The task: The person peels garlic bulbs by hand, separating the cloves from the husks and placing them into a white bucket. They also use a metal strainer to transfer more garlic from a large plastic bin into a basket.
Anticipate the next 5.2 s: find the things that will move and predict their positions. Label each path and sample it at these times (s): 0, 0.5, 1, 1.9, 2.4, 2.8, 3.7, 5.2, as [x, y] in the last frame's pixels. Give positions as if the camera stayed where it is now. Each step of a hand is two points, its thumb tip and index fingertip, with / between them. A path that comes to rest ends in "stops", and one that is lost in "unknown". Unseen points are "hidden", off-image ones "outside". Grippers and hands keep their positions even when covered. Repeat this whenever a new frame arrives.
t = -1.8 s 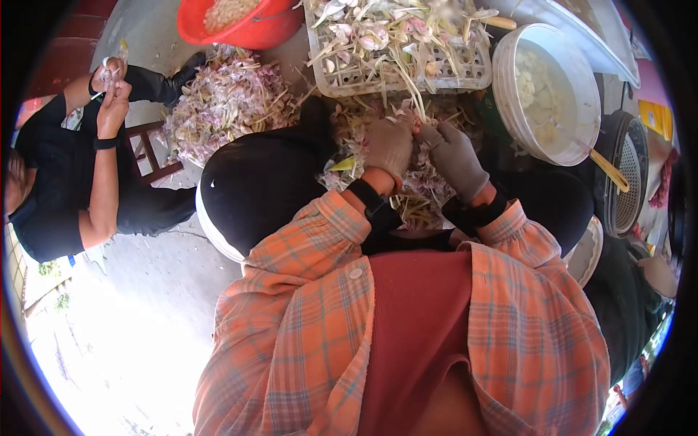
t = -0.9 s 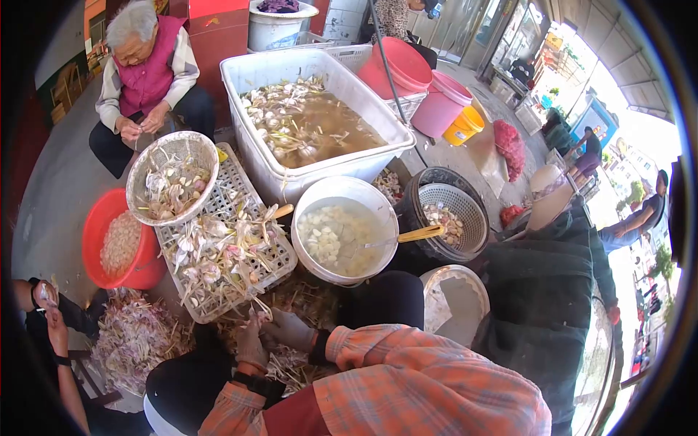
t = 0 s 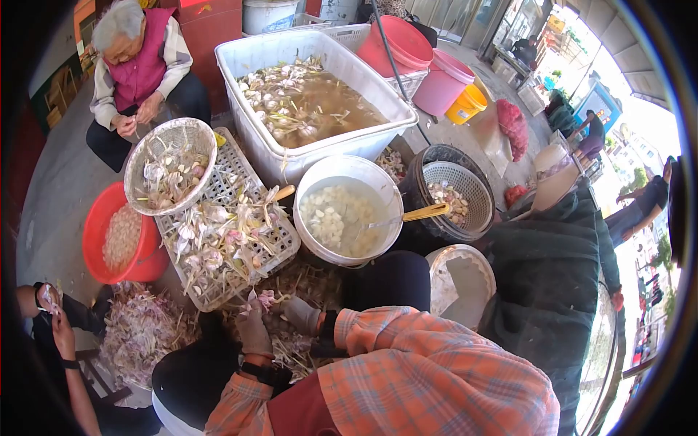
left hand: [255, 299]/[265, 299] [252, 297]/[264, 294] [251, 298]/[262, 298] [249, 305]/[257, 303] [272, 307]/[271, 304] [265, 304]/[274, 304] [265, 305]/[274, 308] [252, 302]/[256, 303]
right hand: [270, 313]/[269, 318] [265, 300]/[259, 301] [267, 305]/[261, 301] [261, 314]/[260, 320] [270, 308]/[266, 308] [275, 303]/[270, 304] [269, 299]/[273, 301] [274, 302]/[262, 298]

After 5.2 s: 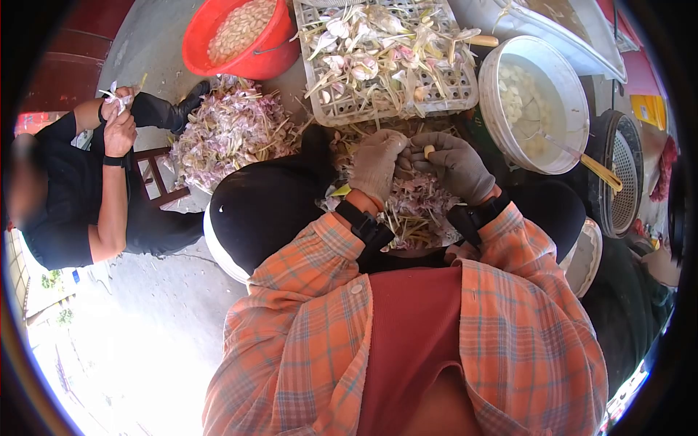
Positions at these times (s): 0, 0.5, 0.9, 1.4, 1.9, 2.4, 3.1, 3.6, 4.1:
pale garlic clove: [429, 150] [424, 148] [422, 152] [422, 152] [426, 144] [421, 142] [417, 141] [419, 139] hidden
left hand: [399, 139]/[403, 142] [418, 147]/[418, 151] [416, 150]/[417, 156] [414, 150]/[414, 156] [414, 145]/[416, 152] [415, 145]/[417, 153] [418, 142]/[421, 155] [418, 148]/[414, 159] [410, 153]/[407, 149]
right hand: [430, 154]/[415, 140] [428, 145]/[420, 144] [425, 150]/[421, 148] [428, 147]/[420, 146] [426, 148]/[417, 140] [424, 144]/[417, 143] [427, 141]/[413, 140] [428, 141]/[418, 144] [416, 159]/[407, 147]

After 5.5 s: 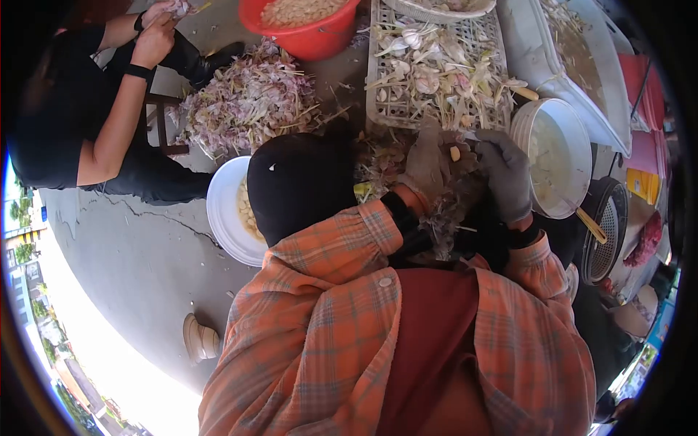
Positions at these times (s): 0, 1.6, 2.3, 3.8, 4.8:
left hand: [426, 121]/[461, 137] [465, 160]/[464, 165] [458, 162]/[463, 162] [457, 152]/[461, 157] [442, 156]/[446, 166]
right hand: [486, 149]/[479, 136] [470, 168]/[474, 174] [456, 190]/[460, 184] [467, 156]/[465, 159] [208, 209]/[196, 189]

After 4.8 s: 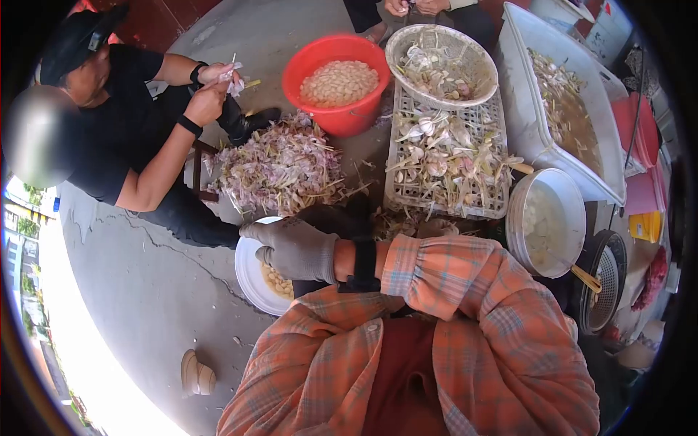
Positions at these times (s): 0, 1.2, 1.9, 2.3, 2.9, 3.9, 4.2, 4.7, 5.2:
pink garlic bulb: hidden hidden hidden [469, 153] [465, 223] [461, 230] [452, 229] [447, 233] [448, 237]
left hand: [445, 229]/[448, 238] [453, 224]/[455, 231] [442, 209]/[445, 217] [444, 193]/[453, 196] [463, 219]/[469, 217] [457, 217]/[460, 220] [447, 215]/[453, 215] [442, 213]/[446, 215] [445, 215]/[449, 219]
right hand: [259, 252]/[250, 235] [508, 112]/[505, 109] [459, 86]/[457, 81] [468, 161]/[465, 151] [475, 220]/[478, 216] [468, 230]/[469, 223] [470, 241]/[468, 229] [576, 266]/[579, 264] [562, 284]/[562, 286]

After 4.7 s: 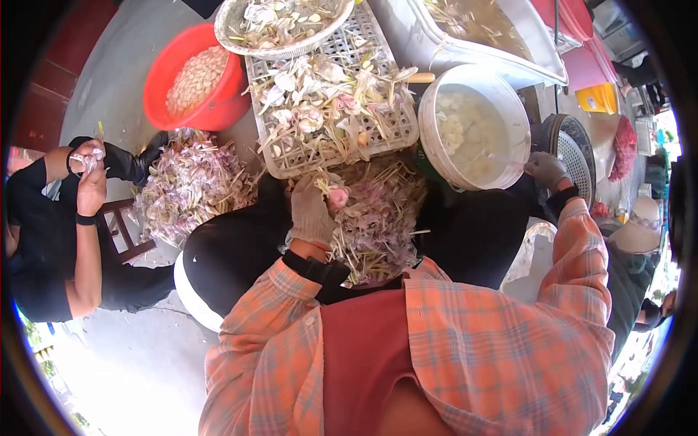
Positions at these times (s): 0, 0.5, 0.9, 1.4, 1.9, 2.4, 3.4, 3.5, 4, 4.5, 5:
pink garlic bulb: [337, 197] [342, 200] [342, 202] [346, 204] [344, 205] [346, 208] [322, 200] stops
metal wire strainer with wooden handle: [510, 162] [504, 180] [526, 137] [521, 151] [512, 171] [538, 170] [493, 185] [508, 187] [528, 179] [511, 147] [587, 74]
left hand: [322, 177]/[328, 177] [327, 178]/[334, 180] [329, 181]/[334, 184] [333, 183]/[339, 184] [333, 187]/[337, 186] [341, 192]/[346, 190] [323, 184]/[325, 187] [314, 178]/[320, 185] [310, 177]/[317, 187] [314, 179]/[320, 185] [307, 176]/[315, 182]
right hand: [529, 168]/[532, 163] [518, 194]/[519, 195] [544, 173]/[544, 162] [544, 194]/[541, 178] [544, 197]/[534, 189] [576, 220]/[566, 199] [534, 190]/[523, 176] [541, 192]/[531, 178] [567, 191]/[560, 178] [554, 192]/[549, 165] [593, 135]/[585, 108]

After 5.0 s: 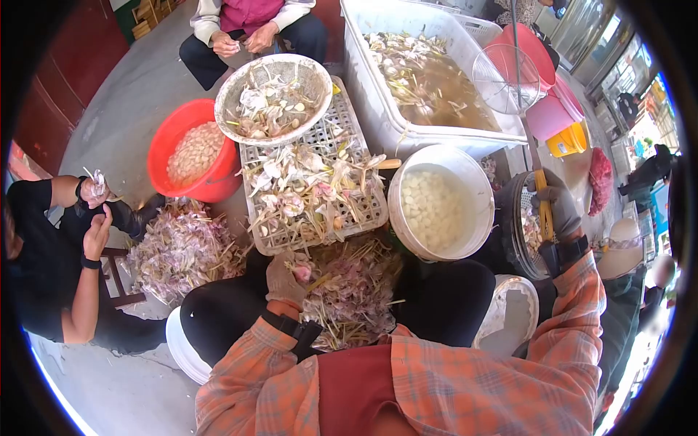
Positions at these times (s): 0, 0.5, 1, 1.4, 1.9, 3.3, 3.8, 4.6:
pink garlic bulb: [302, 271] [274, 249] [277, 244] [284, 245] [289, 247] [283, 257] [282, 261] [278, 264]
metal wire strainer with wooden handle: [529, 137] [486, 107] [453, 117] [435, 115] [426, 112] [484, 69] [458, 13] [297, 104]
bunch of soaked garlic bulbs: hidden hidden [413, 94] [414, 101] [409, 99] [436, 51] outside [271, 109]
left hand: [289, 254]/[296, 260] [275, 240]/[276, 233] [277, 236]/[281, 232] [285, 238]/[289, 233] [282, 227]/[292, 236] [276, 248]/[280, 242] [271, 239]/[281, 245] [274, 249]/[280, 252]
right hand: [539, 192]/[532, 168] [507, 135]/[500, 120] [469, 122]/[468, 125] [451, 115]/[452, 123] [438, 110]/[439, 117] [516, 77]/[507, 82] [518, 21]/[512, 31] [345, 132]/[329, 108]

